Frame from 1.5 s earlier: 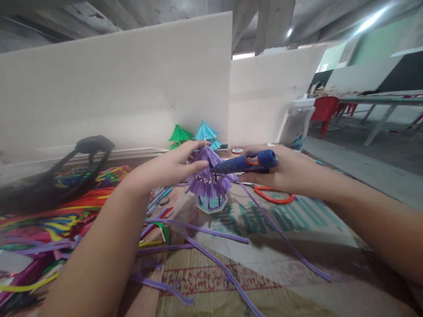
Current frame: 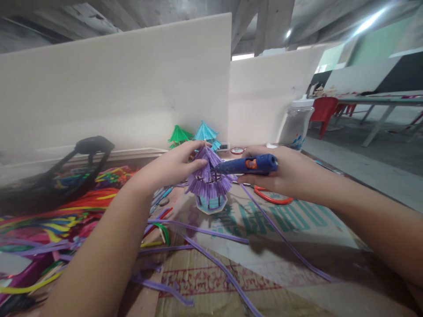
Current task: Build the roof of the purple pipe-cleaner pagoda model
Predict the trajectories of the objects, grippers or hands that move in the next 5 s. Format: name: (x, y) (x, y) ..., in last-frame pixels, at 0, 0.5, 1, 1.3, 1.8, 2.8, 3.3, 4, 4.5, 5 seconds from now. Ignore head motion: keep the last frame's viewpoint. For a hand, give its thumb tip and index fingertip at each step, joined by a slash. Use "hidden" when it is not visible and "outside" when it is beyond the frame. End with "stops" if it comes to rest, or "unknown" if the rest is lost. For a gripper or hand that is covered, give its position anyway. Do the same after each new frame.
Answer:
blue hot glue gun: (252, 166) (250, 167) (254, 162) (253, 161) (252, 163) (253, 160) (259, 150) (268, 135) (242, 148) (242, 155)
left hand: (208, 161)/(212, 147) (208, 161)/(212, 149) (208, 160)/(211, 147) (207, 159)/(212, 147) (209, 159)/(214, 147) (209, 159)/(213, 146) (208, 159)/(213, 147) (207, 159)/(210, 148) (203, 151)/(206, 148) (205, 143)/(206, 147)

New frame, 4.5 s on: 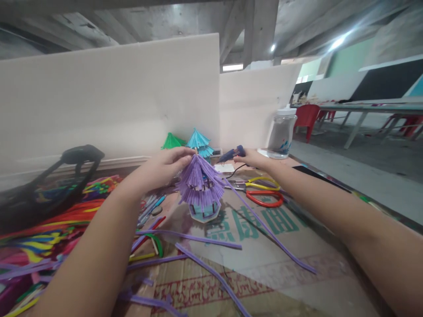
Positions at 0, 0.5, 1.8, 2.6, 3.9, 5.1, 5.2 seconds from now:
long purple pipe cleaner: (264, 227) (264, 227) (247, 228) (234, 226) (222, 228) stops
left hand: (195, 159)/(198, 156) (197, 151)/(198, 154) (204, 156)/(205, 156) (191, 148)/(190, 143) (198, 156)/(200, 160) (199, 163)/(201, 159) (202, 167)/(201, 157)
right hand: (234, 160)/(233, 158) (242, 164)/(241, 157) (213, 176)/(225, 191) (211, 189)/(223, 197) (208, 187)/(218, 199) (214, 205)/(228, 218) (220, 201)/(229, 213)

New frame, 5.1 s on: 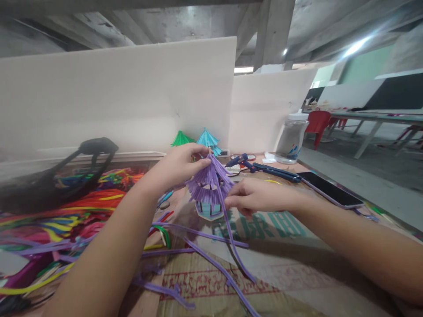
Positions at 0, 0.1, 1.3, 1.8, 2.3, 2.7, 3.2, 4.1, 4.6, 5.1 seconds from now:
left hand: (211, 161)/(212, 157) (214, 165)/(212, 156) (215, 167)/(215, 158) (212, 170)/(213, 151) (212, 174)/(217, 156) (212, 174)/(217, 155) (215, 167)/(216, 156) (211, 164)/(215, 155) stops
right hand: (224, 203)/(236, 216) (229, 199)/(237, 212) (230, 181)/(221, 179) (236, 179)/(239, 183) (237, 182)/(238, 184) stops

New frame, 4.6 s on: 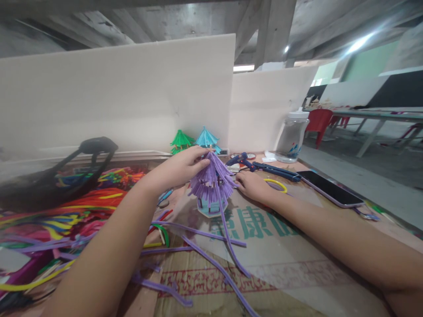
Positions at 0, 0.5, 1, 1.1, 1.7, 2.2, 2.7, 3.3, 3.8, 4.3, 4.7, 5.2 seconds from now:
small metal snips: hidden hidden hidden hidden (243, 180) (243, 179) (245, 160) (227, 159) stops
left hand: (211, 161)/(216, 154) (210, 161)/(215, 155) (211, 160)/(216, 157) (210, 160)/(216, 156) (211, 158)/(215, 157) (211, 154)/(211, 156) (212, 154)/(212, 158) (216, 153)/(216, 159) stops
right hand: (236, 181)/(238, 184) (236, 181)/(238, 184) (236, 182)/(238, 184) (237, 181)/(238, 183) (244, 181)/(243, 184) (245, 179)/(244, 179) (248, 155)/(242, 153) (240, 165)/(228, 158) (237, 167)/(227, 158) (239, 167)/(227, 160) (237, 167)/(228, 156) (237, 167)/(227, 159)

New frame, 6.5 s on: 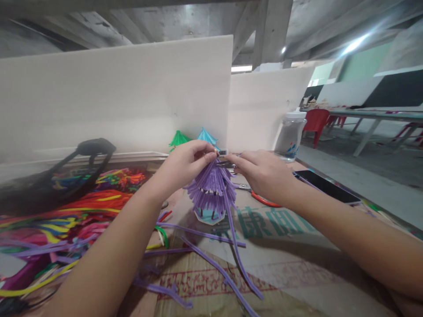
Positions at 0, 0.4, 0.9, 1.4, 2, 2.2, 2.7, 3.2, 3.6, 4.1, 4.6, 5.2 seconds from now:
small metal snips: (226, 162) (226, 162) (226, 162) (226, 163) (228, 160) (227, 159) (228, 159) (227, 161) (226, 167) stops
left hand: (217, 153)/(216, 159) (216, 154)/(216, 159) (216, 153)/(216, 159) (218, 155)/(217, 159) (215, 154)/(215, 158) (210, 150)/(213, 145) (217, 153)/(212, 162) (206, 148)/(208, 152) (216, 155)/(217, 159) (217, 155)/(218, 159) stops

